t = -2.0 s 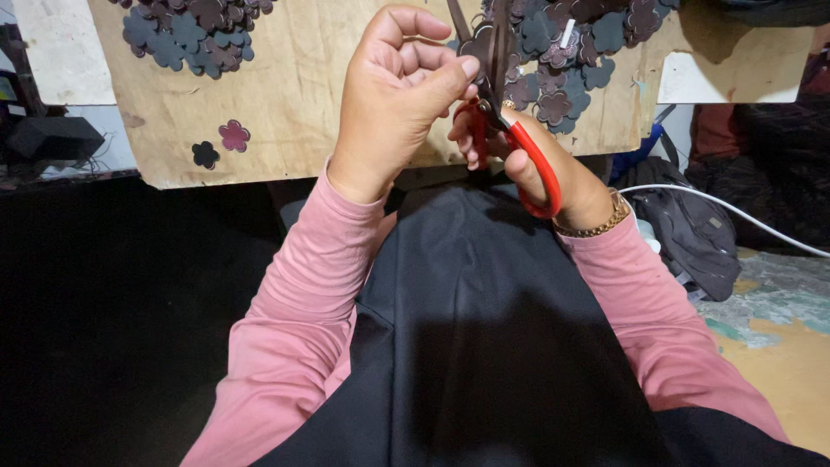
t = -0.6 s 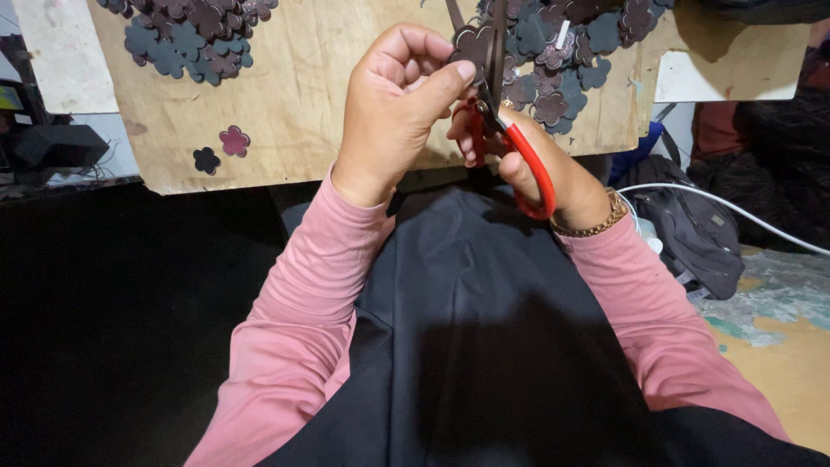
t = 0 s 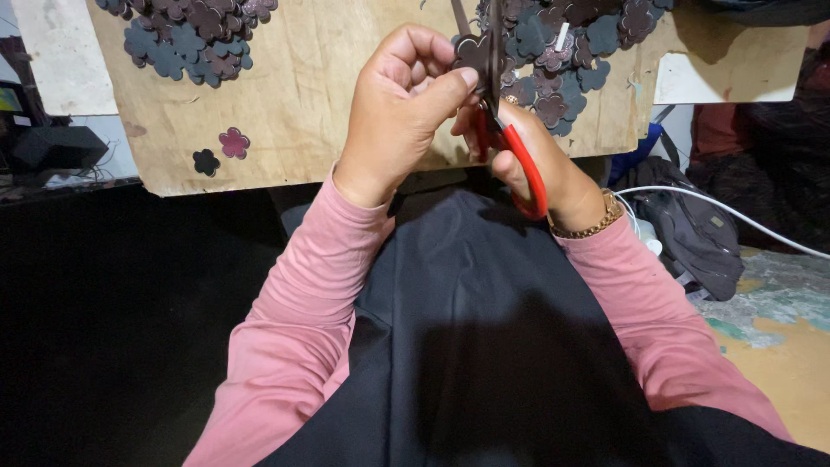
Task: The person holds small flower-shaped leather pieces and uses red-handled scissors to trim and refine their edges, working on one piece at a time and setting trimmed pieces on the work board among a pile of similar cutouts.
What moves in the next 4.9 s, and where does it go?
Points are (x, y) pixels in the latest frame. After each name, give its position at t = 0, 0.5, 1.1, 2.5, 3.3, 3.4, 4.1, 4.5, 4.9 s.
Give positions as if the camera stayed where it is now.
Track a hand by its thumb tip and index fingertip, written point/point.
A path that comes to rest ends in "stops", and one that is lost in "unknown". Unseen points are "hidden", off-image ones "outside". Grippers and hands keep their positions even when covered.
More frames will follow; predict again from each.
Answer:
red-handled scissors: (489, 110) (514, 83) (488, 110) (477, 118) (489, 108) (489, 107) (485, 103) stops
dark brown leather flower: (475, 57) (456, 45) (454, 49) (458, 62) (475, 48) (476, 47) (470, 42) (463, 49) (461, 48)
left hand: (466, 73)/(453, 58) (441, 59)/(436, 47) (443, 62)/(440, 41) (446, 83)/(409, 32) (466, 71)/(424, 44) (467, 70)/(425, 45) (461, 63)/(420, 39) (457, 69)/(416, 38) (453, 71)/(418, 39)
right hand: (508, 167)/(456, 112) (526, 131)/(480, 92) (499, 163)/(452, 114) (495, 173)/(448, 127) (489, 164)/(453, 120) (488, 164)/(453, 120) (492, 154)/(456, 128) (491, 161)/(459, 135) (493, 157)/(460, 141)

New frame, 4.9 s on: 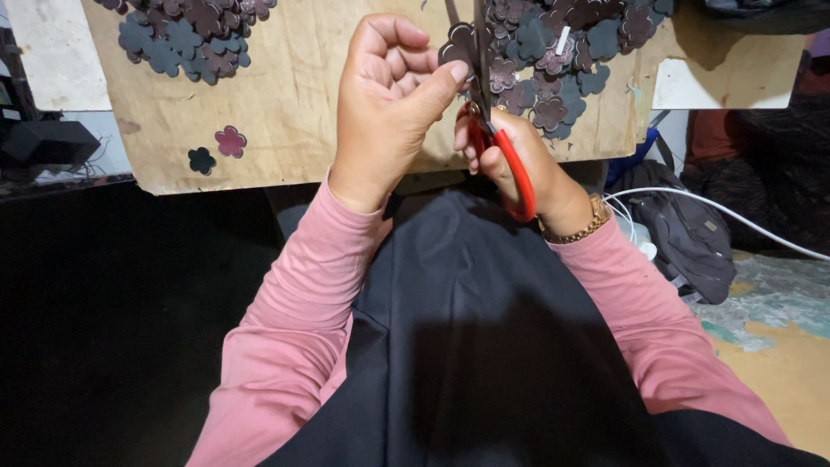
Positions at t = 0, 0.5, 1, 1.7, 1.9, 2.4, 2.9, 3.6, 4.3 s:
red-handled scissors: (481, 110) (483, 109) (475, 120) (473, 126) (474, 125) (473, 124) (474, 121) (473, 119) (479, 116)
dark brown leather flower: (463, 49) (469, 48) (451, 30) (456, 58) (457, 57) (457, 55) (460, 59) (448, 44) (466, 67)
left hand: (455, 73)/(419, 39) (462, 75)/(461, 84) (436, 58)/(438, 68) (439, 78)/(431, 88) (439, 76)/(431, 86) (442, 76)/(434, 84) (447, 79)/(441, 87) (432, 63)/(427, 54) (457, 83)/(447, 75)
right hand: (494, 160)/(460, 143) (500, 162)/(459, 145) (498, 170)/(448, 148) (491, 171)/(452, 158) (493, 168)/(455, 157) (497, 165)/(452, 160) (491, 161)/(453, 154) (492, 165)/(443, 147) (485, 170)/(451, 132)

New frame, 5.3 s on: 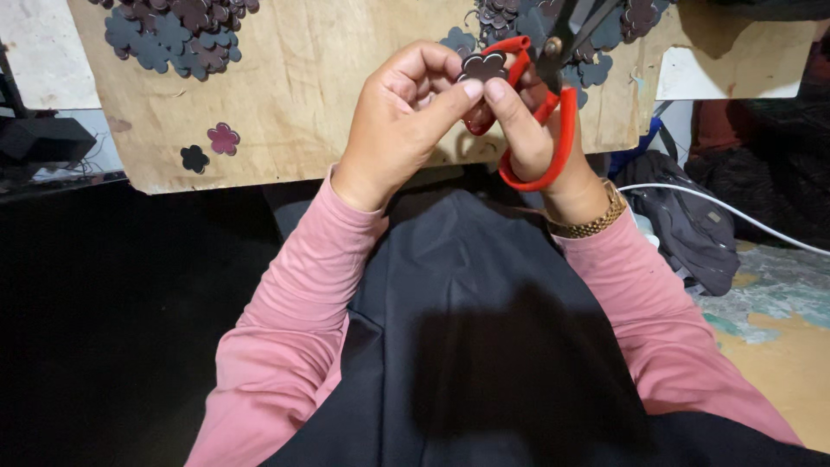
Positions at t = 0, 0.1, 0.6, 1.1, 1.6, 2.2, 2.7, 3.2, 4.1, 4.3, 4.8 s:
red-handled scissors: (551, 54) (543, 61) (583, 54) (496, 89) (480, 110) (479, 104) (480, 99) (475, 97) (476, 95) (475, 98) (466, 112)
dark brown leather flower: (482, 71) (479, 71) (460, 53) (452, 55) (455, 50) (466, 43) (478, 36) (469, 33) (467, 29) (465, 37) (445, 21)
left hand: (469, 90)/(464, 77) (467, 81)/(461, 75) (445, 63)/(446, 59) (434, 61)/(434, 39) (440, 66)/(424, 28) (451, 68)/(422, 25) (457, 64)/(427, 28) (454, 62)/(419, 32) (458, 63)/(461, 72) (461, 68)/(461, 77) (434, 47)/(440, 51)
right hand: (494, 87)/(480, 80) (490, 95)/(479, 84) (521, 73)/(516, 98) (468, 142)/(465, 103) (459, 166)/(445, 111) (447, 161)/(442, 111) (452, 154)/(442, 101) (473, 146)/(451, 128) (477, 135)/(456, 137) (479, 139)/(455, 133) (480, 155)/(444, 145)

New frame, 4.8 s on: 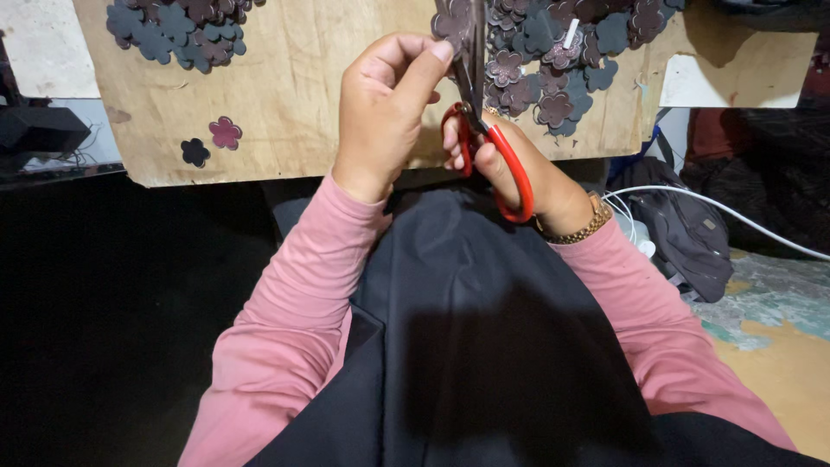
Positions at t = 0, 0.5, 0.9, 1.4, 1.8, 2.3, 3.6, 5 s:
red-handled scissors: (472, 113) (468, 118) (468, 117) (472, 115) (474, 110) (531, 77) (503, 82) (475, 100)
dark brown leather flower: (454, 21) (456, 45) (456, 43) (460, 44) (466, 42) (472, 26) (445, 38) (462, 38)
left hand: (442, 47)/(448, 51) (436, 67)/(438, 72) (436, 66)/(437, 71) (441, 63)/(440, 71) (450, 65)/(448, 73) (453, 57)/(455, 49) (431, 52)/(433, 35) (449, 59)/(439, 39)
right hand: (487, 156)/(449, 146) (485, 157)/(451, 153) (488, 152)/(457, 158) (483, 143)/(460, 158) (479, 136)/(458, 150) (484, 105)/(475, 111) (465, 127)/(468, 109) (473, 132)/(459, 138)

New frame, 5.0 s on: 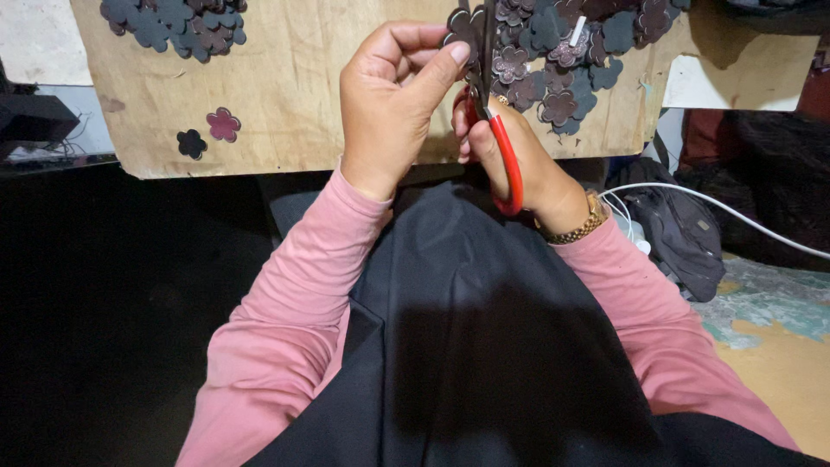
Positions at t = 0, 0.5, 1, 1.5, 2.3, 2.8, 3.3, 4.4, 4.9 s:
red-handled scissors: (481, 96) (483, 90) (473, 114) (471, 119) (472, 108) (509, 84) (549, 49) (485, 95) (474, 106)
dark brown leather flower: (469, 32) (477, 22) (458, 42) (455, 51) (463, 44) (455, 16) (482, 59) (446, 37) (454, 44)
left hand: (455, 53)/(445, 33) (466, 50)/(470, 50) (440, 62)/(439, 70) (437, 68)/(434, 74) (447, 66)/(442, 73) (442, 46)/(444, 37) (473, 79)/(472, 65) (440, 53)/(440, 44) (449, 65)/(433, 30)
right hand: (479, 129)/(462, 135) (486, 121)/(456, 132) (484, 146)/(450, 146) (483, 149)/(459, 157) (482, 140)/(455, 148) (482, 117)/(471, 128) (489, 78)/(481, 62) (462, 143)/(457, 127) (454, 155)/(448, 122)

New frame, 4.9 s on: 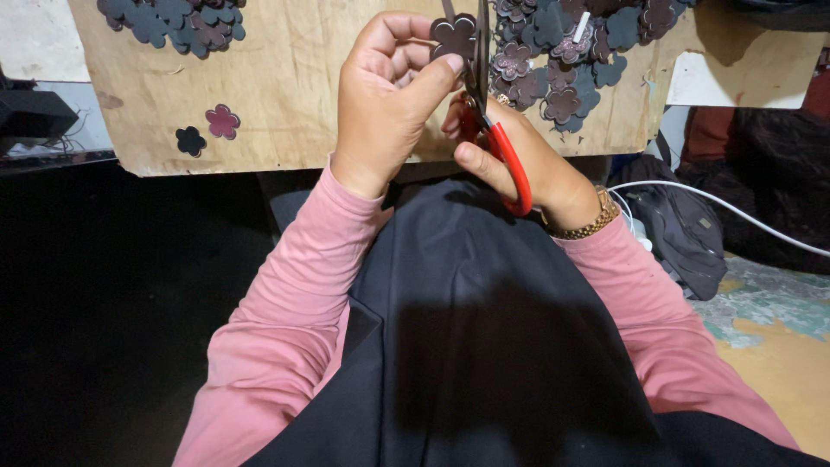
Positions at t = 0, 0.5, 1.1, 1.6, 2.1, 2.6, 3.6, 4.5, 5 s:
red-handled scissors: (476, 104) (477, 105) (479, 101) (470, 114) (470, 121) (469, 119) (554, 53) (585, 37) (492, 89)
dark brown leather flower: (456, 40) (458, 43) (462, 32) (451, 44) (445, 52) (448, 49) (468, 35) (469, 46) (441, 42)
left hand: (451, 61)/(435, 26) (456, 63)/(430, 35) (457, 61)/(449, 43) (440, 67)/(438, 73) (436, 74)/(435, 79) (436, 70)/(434, 78) (460, 63)/(461, 52) (459, 59)/(461, 50) (436, 53)/(440, 29)
right hand: (456, 153)/(449, 120) (464, 146)/(457, 136) (482, 132)/(460, 139) (482, 153)/(451, 149) (482, 156)/(455, 160) (487, 144)/(458, 164) (496, 86)/(488, 92) (518, 57)/(512, 74) (470, 128)/(462, 119)

